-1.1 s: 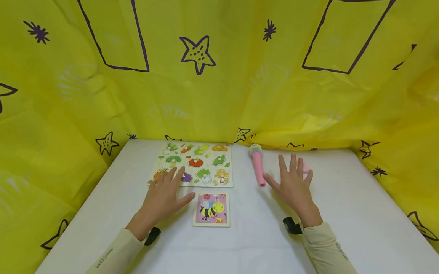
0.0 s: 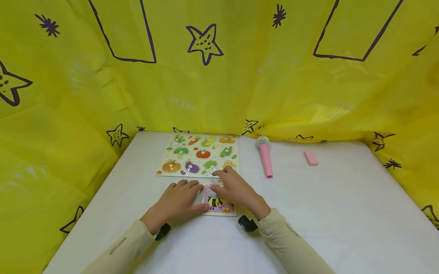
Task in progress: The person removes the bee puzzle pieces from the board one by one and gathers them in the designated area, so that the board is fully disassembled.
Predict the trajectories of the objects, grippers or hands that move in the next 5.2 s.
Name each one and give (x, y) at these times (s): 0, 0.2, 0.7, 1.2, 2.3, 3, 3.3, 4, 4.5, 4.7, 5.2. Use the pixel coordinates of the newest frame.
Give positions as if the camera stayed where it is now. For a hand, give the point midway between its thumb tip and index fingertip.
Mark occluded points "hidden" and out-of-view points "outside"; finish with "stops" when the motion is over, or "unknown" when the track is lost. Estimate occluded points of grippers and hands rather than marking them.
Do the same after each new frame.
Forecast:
pink jigsaw corner piece with red mark: (210, 189) (211, 188) (210, 189) (210, 188) (211, 188) (246, 186) (258, 185) (283, 185) (299, 184) stops
right hand: (215, 182) (211, 187) (210, 193) (210, 192) (214, 185) (250, 182) (264, 182) (288, 181) (303, 181) (307, 181) (308, 180)

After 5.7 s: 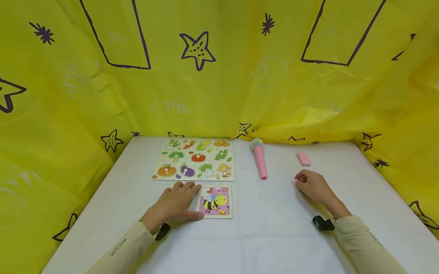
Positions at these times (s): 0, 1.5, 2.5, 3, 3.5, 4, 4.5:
right hand: (300, 182) (236, 182) (213, 195) (213, 196) (213, 196) (212, 191) (225, 182)

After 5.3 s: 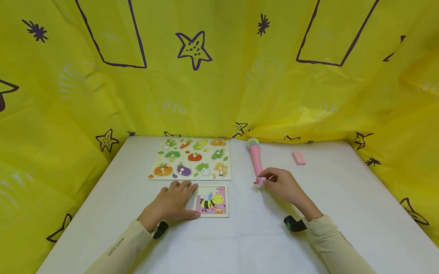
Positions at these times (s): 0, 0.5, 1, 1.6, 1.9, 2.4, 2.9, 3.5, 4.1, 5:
pink jigsaw edge piece with red tab: (260, 182) (279, 179) (296, 179) (304, 180) (306, 181) stops
right hand: (265, 180) (286, 179) (301, 177) (310, 180) (312, 181) (313, 181) (313, 181) (313, 182) (304, 174) (245, 180)

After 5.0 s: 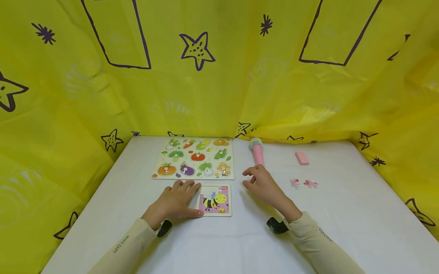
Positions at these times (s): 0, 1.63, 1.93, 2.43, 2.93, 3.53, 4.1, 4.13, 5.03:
pink jigsaw corner piece with yellow patch: (224, 190) (223, 191) (223, 192) (223, 192) (221, 190) (228, 183) (254, 181) (257, 181) (294, 176)
right hand: (247, 180) (223, 197) (224, 198) (224, 197) (221, 191) (230, 183) (257, 180) (259, 180) (299, 174)

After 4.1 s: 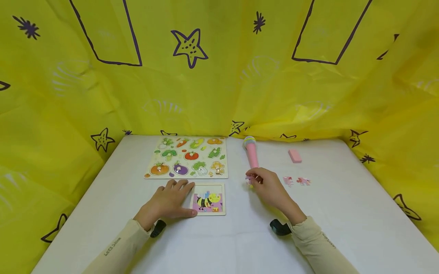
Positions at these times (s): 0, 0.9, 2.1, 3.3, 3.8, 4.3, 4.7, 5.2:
pink jigsaw corner piece with yellow patch: (250, 180) (287, 174) (320, 177) (320, 177) (319, 178) (319, 179) stops
right hand: (253, 178) (292, 172) (325, 175) (324, 176) (325, 178) (326, 179) (318, 172) (276, 167)

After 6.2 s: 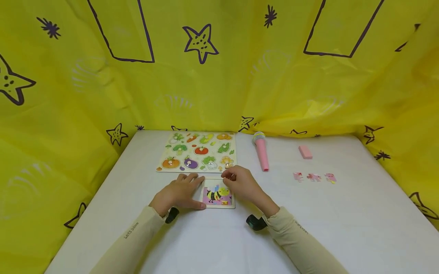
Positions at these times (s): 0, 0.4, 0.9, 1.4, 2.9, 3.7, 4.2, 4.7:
pink jigsaw piece with bee tail: (209, 193) (209, 193) (209, 191) (209, 191) (221, 185) (267, 185) (293, 186) (301, 188)
right hand: (226, 179) (211, 186) (209, 192) (209, 194) (223, 185) (271, 183) (301, 184) (310, 188)

